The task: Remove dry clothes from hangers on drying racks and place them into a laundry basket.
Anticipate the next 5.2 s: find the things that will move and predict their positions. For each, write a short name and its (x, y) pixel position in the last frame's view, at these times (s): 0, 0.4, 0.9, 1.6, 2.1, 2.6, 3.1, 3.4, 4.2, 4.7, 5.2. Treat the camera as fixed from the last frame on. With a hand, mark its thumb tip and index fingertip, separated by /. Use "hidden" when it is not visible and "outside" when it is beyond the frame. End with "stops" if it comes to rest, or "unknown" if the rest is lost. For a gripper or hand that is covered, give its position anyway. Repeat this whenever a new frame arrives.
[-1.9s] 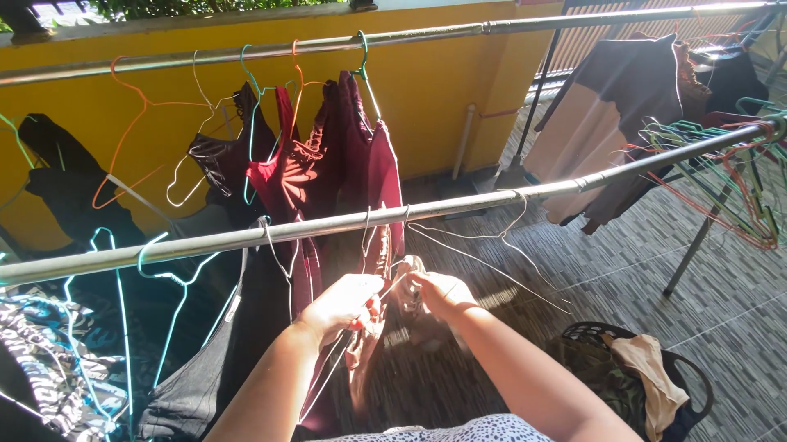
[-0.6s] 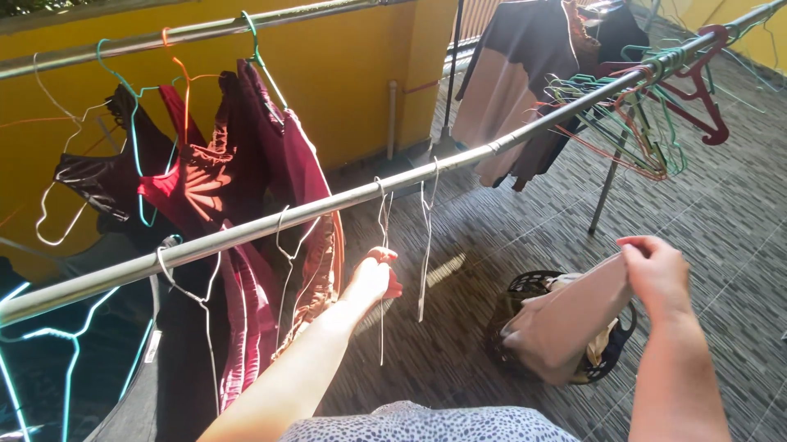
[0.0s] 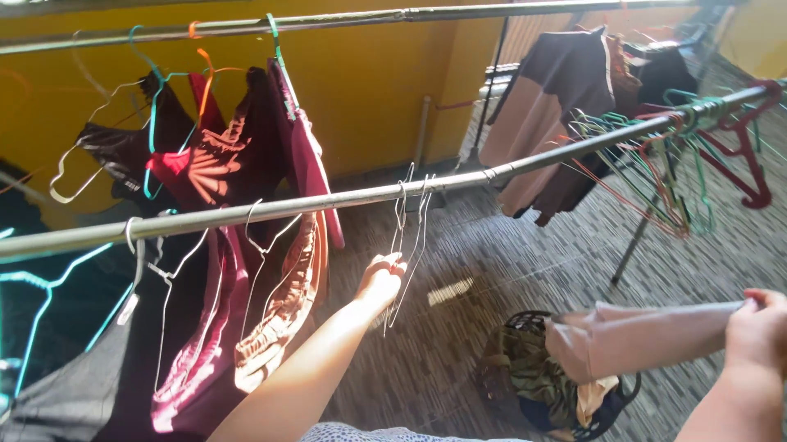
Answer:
beige garment: (633, 338) (507, 391) (507, 391) (507, 391) hidden hidden hidden hidden hidden hidden hidden
rust-orange shorts: (285, 301) (285, 301) (266, 309) (342, 388) (419, 361) (546, 369) (517, 381) stops
magenta shorts: (203, 338) (203, 338) (203, 338) (203, 338) (203, 338) (203, 338) (203, 338) (203, 338) (261, 374) (296, 408) (415, 436)
white wire hanger: (397, 246) (380, 251) stops
white wire hanger: (268, 264) (268, 264) (267, 274) (279, 306) (284, 261) stops
white wire hanger: (175, 282) (175, 282) (175, 282) (175, 282) (175, 282) (175, 282) (175, 282) (175, 282) (118, 359) (152, 320) (162, 276)
left hand: (399, 268)/(398, 256) (249, 303)/(210, 294) (288, 329)/(288, 329) (264, 302)/(279, 301) (310, 324)/(310, 289) (442, 335)/(440, 290) (349, 311)/(340, 281) (208, 322)/(188, 309) (188, 328)/(204, 321) (187, 335)/(203, 310) (344, 389)/(359, 349)
right hand: (749, 304)/(744, 301) (423, 331)/(412, 307) (275, 394)/(275, 357) (376, 306)/(380, 308) (483, 314)/(496, 323) (632, 310)/(636, 308) (468, 326)/(463, 318) (267, 387)/(262, 362) (273, 377)/(275, 376) (305, 382)/(305, 378) (460, 409)/(466, 404)

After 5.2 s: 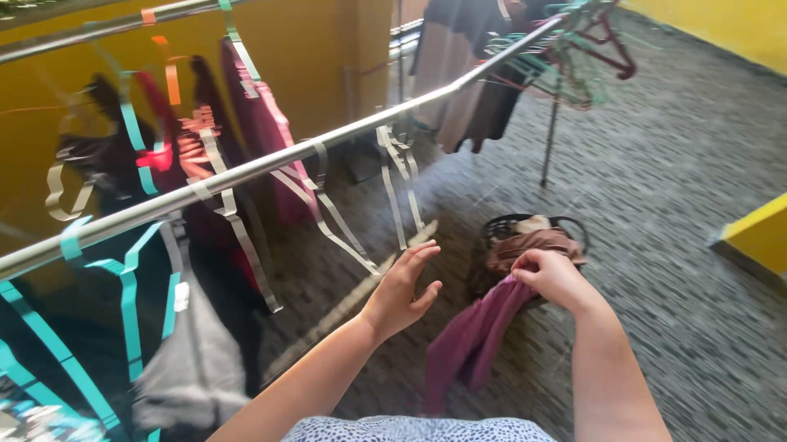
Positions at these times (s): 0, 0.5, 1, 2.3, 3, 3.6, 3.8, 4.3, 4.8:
magenta shorts: (473, 338) (562, 224) (521, 237) stops
black shorts: (197, 362) (197, 362) (197, 362) (315, 378) (292, 342) (313, 367) (330, 386) (446, 351) (563, 211)
teal wire hanger: (133, 301) (133, 301) (133, 301) (214, 300) (145, 320) (168, 335) (191, 315) (195, 250) (195, 250)
left hand: (437, 285)/(436, 249) (499, 207)/(489, 179) (322, 232)/(314, 217) (212, 309)/(220, 292) (152, 355)/(173, 318) (170, 382)/(185, 338) (223, 374)/(217, 330) (347, 282)/(333, 250) (451, 216)/(438, 191)
right hand: (514, 278)/(515, 275) (578, 183)/(579, 176) (388, 239)/(374, 234) (295, 353)/(302, 348) (278, 323)/(255, 299) (289, 314)/(287, 296) (321, 362)/(332, 336) (488, 300)/(491, 297) (622, 147)/(619, 144)

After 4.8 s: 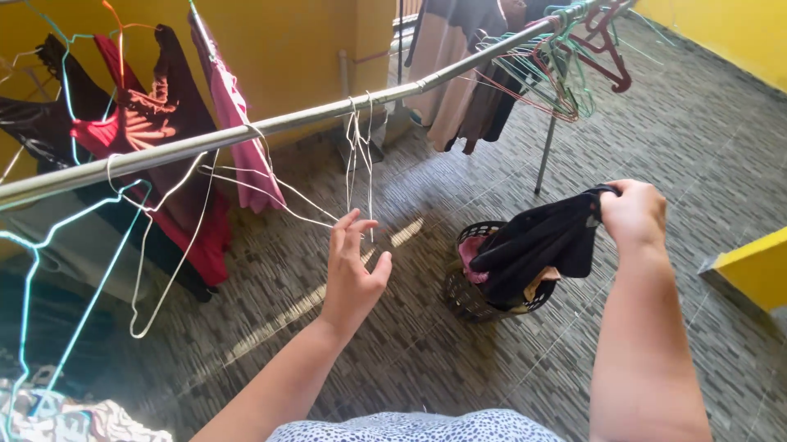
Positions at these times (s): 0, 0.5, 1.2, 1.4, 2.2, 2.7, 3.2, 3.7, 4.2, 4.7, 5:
black shorts: (541, 246) (502, 251) stops
black, white and blue patterned shorts: (74, 420) (74, 420) outside outside (92, 364) outside (302, 415) (501, 273) (533, 196) (506, 217) (507, 195)
left hand: (385, 253)/(373, 224) (296, 255)/(273, 235) (43, 359)/(42, 351) (27, 348)/(49, 353) outside outside (178, 307)/(156, 282) (482, 244)/(476, 213) (533, 154)/(530, 131) (529, 151)/(521, 141) (523, 190)/(508, 168)
right hand: (605, 192)/(604, 186) (414, 253)/(401, 249) (4, 425)/outside (20, 417)/(13, 377) (102, 366)/(112, 352) (168, 403)/(172, 389) (339, 376)/(351, 366) (542, 208)/(551, 206) (562, 146)/(571, 146) (522, 219)/(510, 193) (535, 213)/(526, 186)

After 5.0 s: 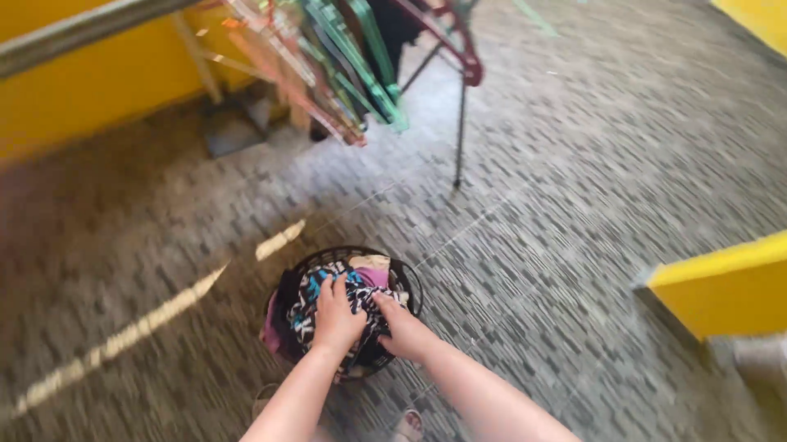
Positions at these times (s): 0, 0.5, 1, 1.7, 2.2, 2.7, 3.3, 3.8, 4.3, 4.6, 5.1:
black, white and blue patterned shorts: (344, 307) (354, 319) (377, 355) (382, 343) stops
left hand: (358, 310)/(341, 274) (358, 366)/(334, 311) (343, 345)/(344, 333) (393, 423)/(333, 350) (579, 253)/(549, 153) (700, 126)/(678, 23) outside outside outside outside outside
right hand: (379, 339)/(372, 294) (374, 353)/(361, 306) (388, 337)/(381, 323) (406, 367)/(398, 298) (590, 235)/(623, 154) (690, 117)/(725, 41) outside outside outside outside outside

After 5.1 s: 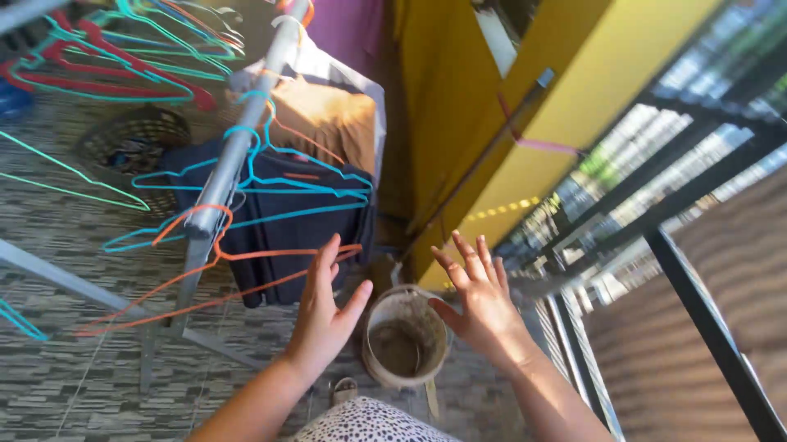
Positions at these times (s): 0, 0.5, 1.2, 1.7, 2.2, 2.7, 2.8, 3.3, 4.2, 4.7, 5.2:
dark navy garment: (277, 221) (277, 221) (341, 296) (325, 286) (332, 267) (354, 255) (357, 240) (359, 249) (377, 277) (360, 250) (346, 239)
brown smocked garment: (320, 123) (320, 123) (320, 123) (320, 123) (320, 123) (320, 123) (320, 123) (254, 191) (314, 281) (310, 271) (315, 279)
orange wire hanger: (295, 138) (295, 138) (288, 199) (288, 193) (353, 202) (339, 187) (343, 182) (398, 124) stops
white wire hanger: (249, 99) (249, 99) (249, 99) (249, 99) (249, 99) (249, 99) (249, 99) (249, 99) (245, 158) (237, 166) (246, 164)
left hand: (368, 285)/(334, 239) (393, 269)/(356, 234) (337, 223)/(299, 223) (328, 236)/(326, 238) (330, 241)/(306, 230) (337, 270)/(294, 245) (335, 271)/(295, 242) (355, 171)/(314, 150) (269, 179)/(257, 184) (262, 181)/(249, 180) (268, 176)/(261, 188)
right hand: (431, 307)/(431, 248) (377, 238)/(355, 217) (341, 246)/(331, 239) (363, 261)/(360, 244) (368, 241)/(361, 237) (350, 158)/(351, 158) (361, 125)/(361, 124) (342, 198)/(342, 191) (353, 239)/(337, 234) (293, 190)/(273, 178) (300, 200)/(297, 199)

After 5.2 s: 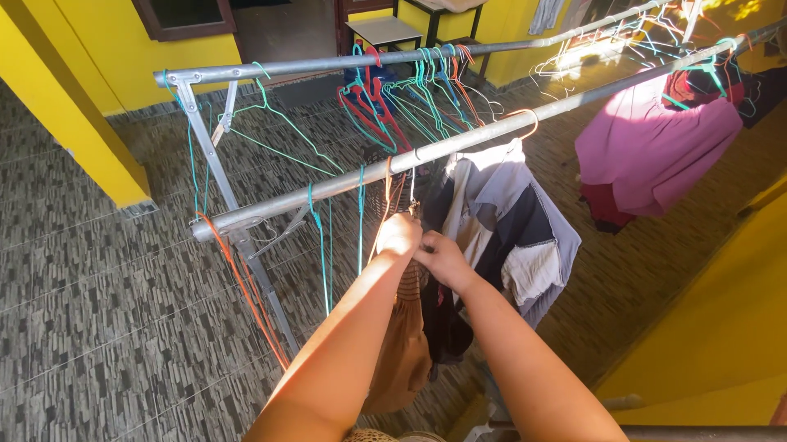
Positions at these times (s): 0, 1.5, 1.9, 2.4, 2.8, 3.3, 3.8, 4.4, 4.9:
dark navy garment: (445, 325) (453, 415) (449, 421) (443, 429) (439, 435) (430, 411) (448, 398) (498, 402) (522, 411)
brown smocked garment: (403, 331) (424, 346) (433, 359) (430, 358) (424, 352) (405, 373) (422, 360) (468, 359) (529, 347)
white wire hanger: (412, 203) (412, 275) (421, 275) (419, 273) (433, 277) (413, 262) (394, 242) (393, 243) (368, 246)
left hand: (419, 222)/(410, 227) (394, 233)/(403, 233) (400, 234)/(407, 233) (397, 230)/(408, 230) (414, 233)/(418, 233) (421, 287)/(428, 294) (393, 266)/(405, 279) (393, 304)/(385, 286) (521, 267)/(471, 240)
right hand: (409, 252)/(412, 251) (456, 380)/(451, 372) (469, 398)/(470, 392) (448, 423)/(441, 411) (439, 372)/(423, 338) (414, 343)/(406, 332) (457, 331)/(448, 306) (516, 314)/(518, 303) (560, 328)/(572, 340)

